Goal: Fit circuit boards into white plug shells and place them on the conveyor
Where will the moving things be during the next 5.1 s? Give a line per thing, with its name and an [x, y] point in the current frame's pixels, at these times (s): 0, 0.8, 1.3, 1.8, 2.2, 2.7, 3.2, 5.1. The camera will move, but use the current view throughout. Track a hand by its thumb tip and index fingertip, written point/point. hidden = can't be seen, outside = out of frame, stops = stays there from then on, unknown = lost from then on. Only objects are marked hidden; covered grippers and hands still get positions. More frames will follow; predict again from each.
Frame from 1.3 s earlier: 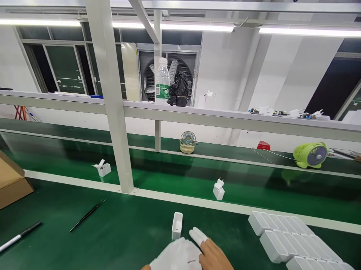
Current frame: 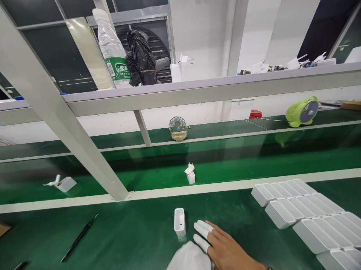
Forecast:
white plug shell: [179, 222] [180, 215] [180, 214] [180, 214] [181, 214] [184, 218] [181, 213] [181, 211]
left hand: [215, 263]/[213, 238] [182, 216]/[182, 207] [184, 217]/[180, 201] [187, 218]/[182, 202] [184, 222]/[180, 200] [189, 230]/[186, 208] [184, 227]/[182, 207] unknown
right hand: [202, 249]/[202, 248] [205, 251]/[199, 249] [205, 250]/[198, 239] [205, 250]/[197, 240] [206, 249]/[196, 237] [207, 250]/[196, 238] [208, 250]/[196, 238] [221, 251]/[196, 235]

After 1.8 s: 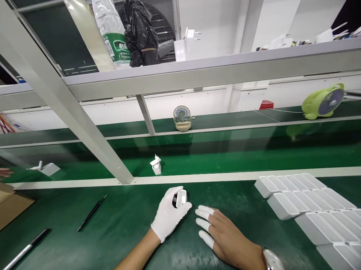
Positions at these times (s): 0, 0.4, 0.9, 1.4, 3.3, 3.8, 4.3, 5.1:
left hand: [187, 203]/[183, 189] [184, 206]/[181, 187] [189, 214]/[187, 194] [184, 211]/[183, 193] unknown
right hand: [203, 231]/[196, 222] [204, 231]/[195, 220] [205, 232]/[195, 221] [206, 232]/[195, 221] [218, 233]/[195, 218] [215, 233]/[195, 217] [209, 228]/[196, 216] [216, 231]/[196, 217]

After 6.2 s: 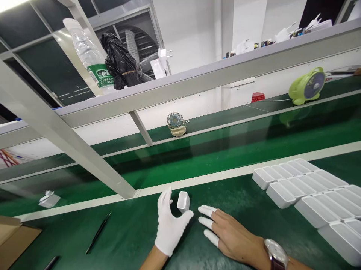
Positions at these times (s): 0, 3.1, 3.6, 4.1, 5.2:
right hand: [210, 231]/[200, 221] [220, 233]/[197, 219] [221, 234]/[197, 218] [223, 235]/[197, 219] [210, 232]/[197, 217]

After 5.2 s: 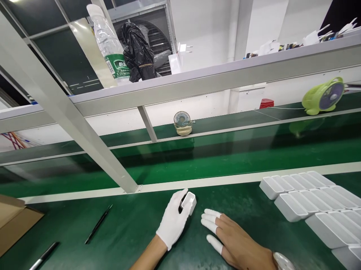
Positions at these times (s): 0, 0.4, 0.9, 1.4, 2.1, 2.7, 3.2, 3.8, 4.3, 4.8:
left hand: [188, 202]/[188, 191] [191, 207]/[189, 193] [192, 215]/[190, 201] [189, 208]/[187, 191] [189, 208]/[187, 192] [215, 246]/[210, 256] [213, 242]/[208, 249] stops
right hand: [213, 236]/[200, 219] [213, 236]/[200, 219] [214, 237]/[200, 219] [215, 236]/[200, 219] [212, 236]/[200, 219] [219, 236]/[200, 217] [225, 240]/[199, 217] [227, 241]/[202, 221] [225, 238]/[201, 219] [222, 236]/[201, 218]

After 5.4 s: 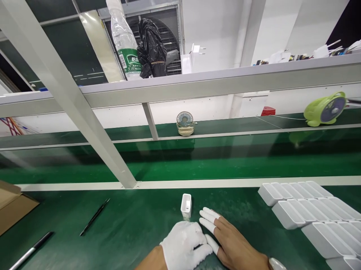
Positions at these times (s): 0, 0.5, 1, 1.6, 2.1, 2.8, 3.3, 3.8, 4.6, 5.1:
left hand: [210, 244]/[201, 251] [211, 242]/[203, 249] [212, 243]/[203, 248] [200, 232]/[203, 231] [187, 205]/[183, 189] [189, 207]/[185, 194] [188, 208]/[186, 194] [189, 208]/[186, 194] [187, 204]/[183, 190] [198, 226]/[202, 214]
right hand: [222, 241]/[199, 217] [220, 241]/[201, 224] [219, 242]/[205, 231] [211, 235]/[201, 227] [212, 236]/[200, 222] [211, 236]/[199, 221] [210, 236]/[199, 222] [211, 236]/[199, 222] [210, 237]/[199, 224] [206, 233]/[201, 218]

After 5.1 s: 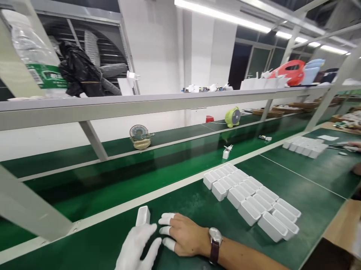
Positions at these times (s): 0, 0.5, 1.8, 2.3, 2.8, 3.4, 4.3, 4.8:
left hand: [155, 241]/[157, 225] [169, 248]/[173, 246] [177, 264]/outside unknown
right hand: [165, 245]/[160, 232] [169, 242]/[159, 232] [174, 250]/[159, 248] [174, 254]/[174, 257] [175, 253]/[174, 255] [175, 250]/[173, 254] [174, 240]/[162, 234] [173, 239]/[161, 233]

